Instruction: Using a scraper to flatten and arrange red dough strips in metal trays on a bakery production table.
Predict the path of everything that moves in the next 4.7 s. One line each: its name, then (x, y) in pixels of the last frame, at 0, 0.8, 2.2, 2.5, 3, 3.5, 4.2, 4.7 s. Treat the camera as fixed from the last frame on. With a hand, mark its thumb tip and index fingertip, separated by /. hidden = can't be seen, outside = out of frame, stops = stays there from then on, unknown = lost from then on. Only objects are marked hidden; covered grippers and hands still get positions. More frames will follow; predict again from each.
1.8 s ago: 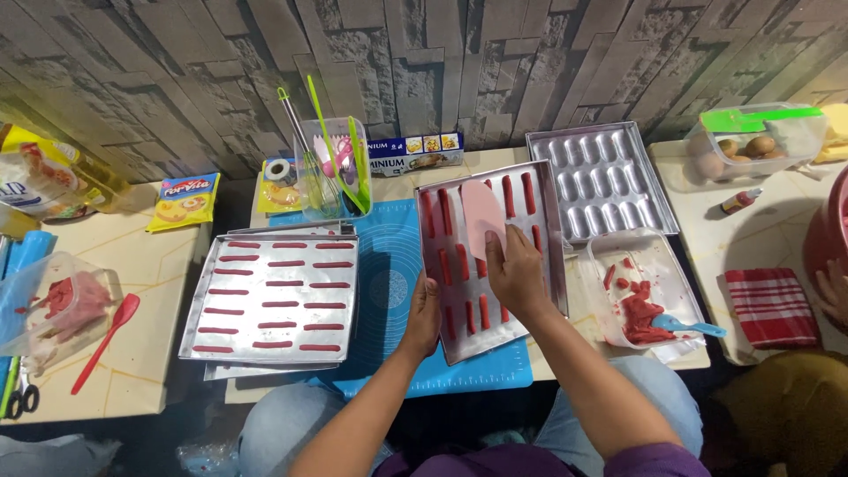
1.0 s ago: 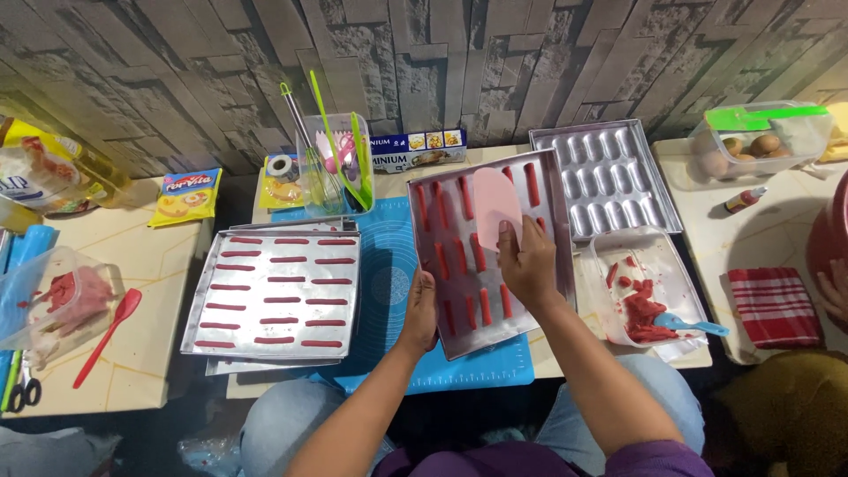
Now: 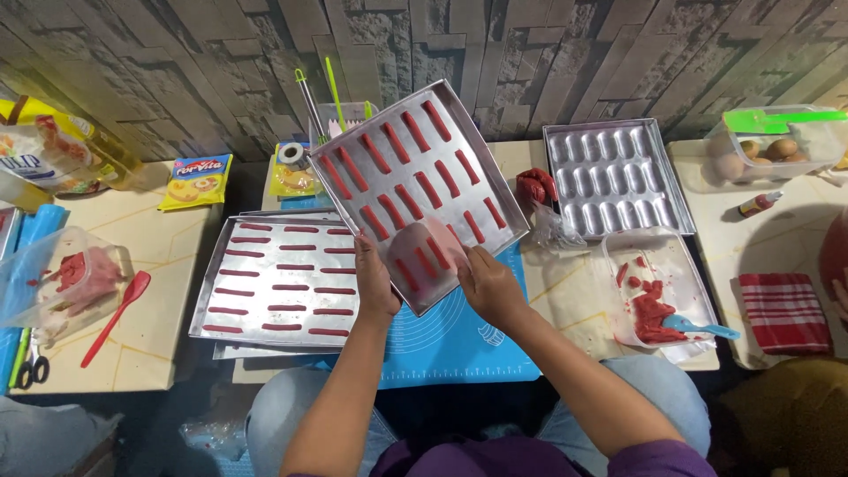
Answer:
metal tray of red dough strips: (417, 192) (423, 194) (430, 202) (440, 206) (460, 216) (476, 223) stops
pink dough scraper: (440, 248) (441, 249) (432, 258) (438, 254) (447, 245) (455, 238) stops
left hand: (352, 233)/(370, 215) (358, 238)/(376, 217) (367, 236)/(387, 215) (379, 239)/(399, 222) (399, 252)/(416, 226) (413, 255)/(420, 229) stops

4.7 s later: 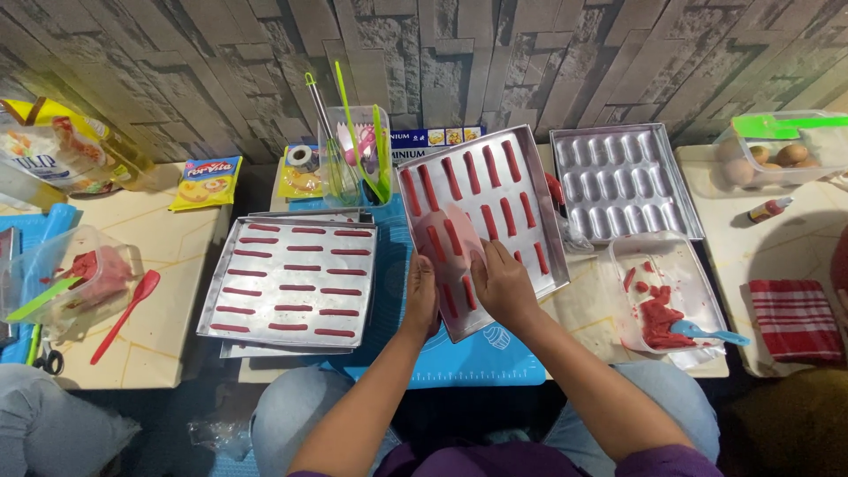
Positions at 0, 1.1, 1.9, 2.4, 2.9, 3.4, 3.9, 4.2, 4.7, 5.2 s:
metal tray of red dough strips: (482, 228) (481, 233) (434, 209) (432, 208) (439, 208) (496, 241) (510, 249) (514, 253) (514, 256) (442, 217)
pink dough scraper: (460, 237) (450, 252) (427, 277) (426, 278) (423, 284) (501, 214) (503, 211) (490, 219) (489, 219) (597, 197)
left hand: (418, 256)/(422, 226) (422, 256)/(430, 231) (371, 240)/(392, 224) (380, 240)/(393, 223) (380, 242)/(403, 231) (437, 263)/(448, 235) (449, 270)/(465, 244) (451, 273)/(471, 251) (455, 272)/(469, 249) (366, 227)/(379, 221)
right hand: (469, 257)/(472, 246) (454, 270)/(460, 258) (438, 293)/(440, 280) (434, 293)/(438, 284) (431, 300)/(435, 287) (504, 233)/(507, 248) (506, 227)/(506, 241) (494, 237)/(492, 243) (495, 235)/(496, 247) (613, 201)/(613, 211)

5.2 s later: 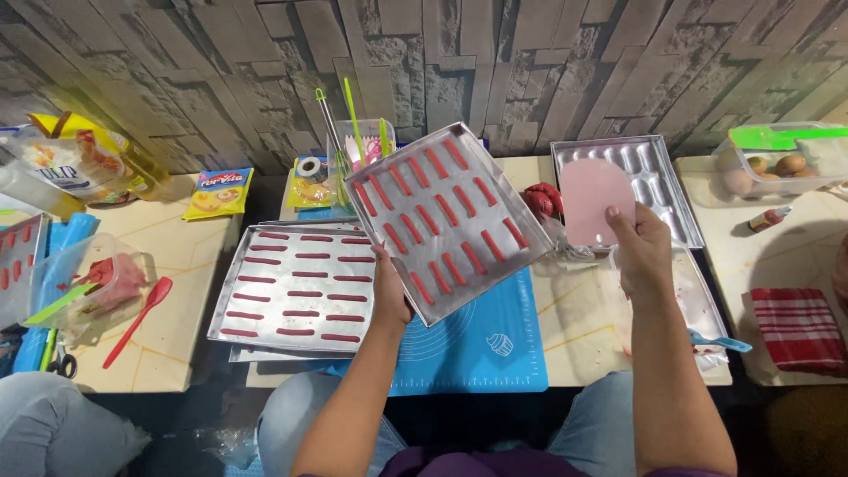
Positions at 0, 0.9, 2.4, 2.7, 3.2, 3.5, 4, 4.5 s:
metal tray of red dough strips: (447, 221) (440, 219) (647, 176) (647, 178) (646, 176) (637, 178) (631, 183) (632, 186)
pink dough scraper: (596, 203) (490, 325) stops
left hand: (373, 230)/(386, 226) (356, 227)/(384, 228) (403, 248)/(417, 242) (422, 254)/(432, 250) (427, 256)/(434, 252) (427, 256)/(434, 252) (425, 254)/(432, 249) (357, 234)/(355, 224)
right hand: (612, 207)/(612, 217) (563, 218)/(531, 230) (647, 216)/(647, 217) (634, 211)/(639, 217) (626, 207)/(630, 215) (604, 215)/(619, 228) (587, 225)/(615, 234) (596, 242)/(596, 223)

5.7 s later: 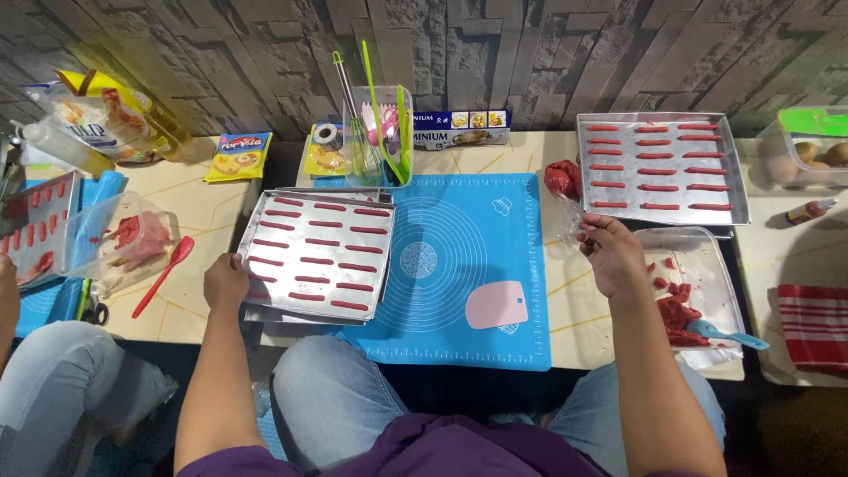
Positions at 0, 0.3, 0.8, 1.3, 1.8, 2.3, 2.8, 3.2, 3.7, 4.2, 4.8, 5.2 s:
pink dough scraper: (496, 305) (496, 305) (491, 305) (585, 230) (611, 212) (587, 216) (521, 207) (509, 199) (516, 200) (517, 199) (500, 196) (486, 192)
metal tray of red dough strips: (315, 254) (309, 253) (311, 241) (458, 215) (469, 252) (495, 273) (493, 274) (493, 274) (493, 274) (494, 272) (496, 277) (500, 275)
left hand: (235, 256)/(238, 263) (223, 254)/(228, 259) (218, 252)/(226, 247) (376, 232)/(375, 230) (440, 305)/(435, 299) (509, 357)/(510, 363) (420, 248)/(421, 237) (441, 251)/(441, 238) (435, 251)/(428, 242) (442, 253)/(438, 248) (440, 237)/(441, 237) (443, 238)/(448, 230)
right hand: (587, 230)/(587, 217) (537, 255)/(532, 241) (506, 326)/(495, 280) (597, 233)/(608, 218) (623, 217)/(635, 208) (605, 218)/(606, 202) (548, 212)/(539, 205) (539, 207)/(526, 201) (547, 210)/(536, 205) (548, 210)/(539, 202) (531, 202)/(523, 197) (525, 200)/(514, 197)

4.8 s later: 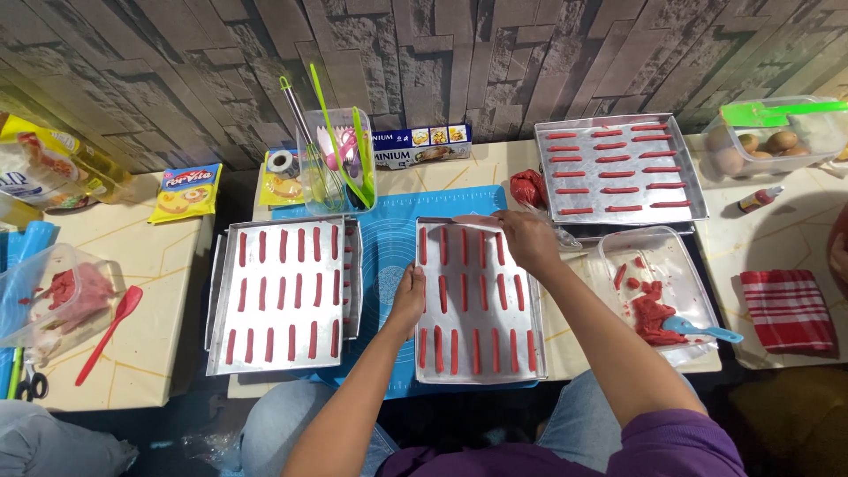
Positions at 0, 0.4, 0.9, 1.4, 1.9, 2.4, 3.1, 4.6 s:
pink dough scraper: (474, 223) (460, 221) (462, 220) (463, 224) (459, 229) (437, 257) (444, 249) (482, 232)
metal tray of red dough strips: (477, 299) (481, 297) (483, 299) (487, 304) (476, 291) (472, 285) (474, 287) (463, 282)
left hand: (415, 267)/(417, 265) (419, 269)/(423, 258) (428, 269)/(435, 256) (430, 270)/(437, 260) (410, 263)/(416, 254) (405, 259)/(411, 249) (408, 260)/(410, 253) (395, 260)/(397, 253)
right hand: (505, 222)/(496, 218) (499, 221)/(488, 219) (499, 219)/(487, 219) (495, 223)/(483, 221) (488, 232)/(482, 226) (469, 256)/(461, 252) (475, 247)/(467, 241) (515, 232)/(503, 226)

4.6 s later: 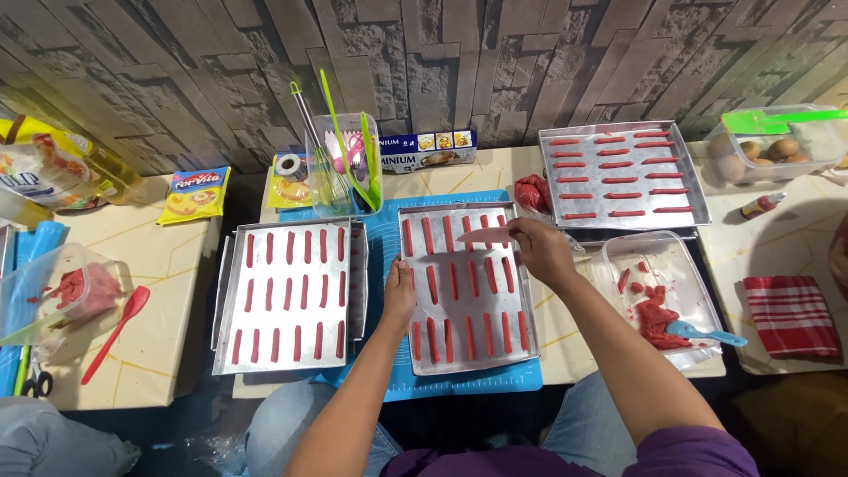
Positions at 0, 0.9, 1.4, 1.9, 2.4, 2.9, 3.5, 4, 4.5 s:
pink dough scraper: (486, 236) (481, 247) (472, 258) (471, 257) (464, 256) (460, 259) (440, 257) (435, 258) (442, 252)
right hand: (519, 235)/(507, 230) (511, 241)/(501, 238) (502, 254)/(494, 253) (505, 254)/(490, 252) (497, 252)/(482, 251) (490, 252)/(477, 254) (478, 255)/(468, 253) (469, 262)/(454, 259) (482, 247)/(470, 242)

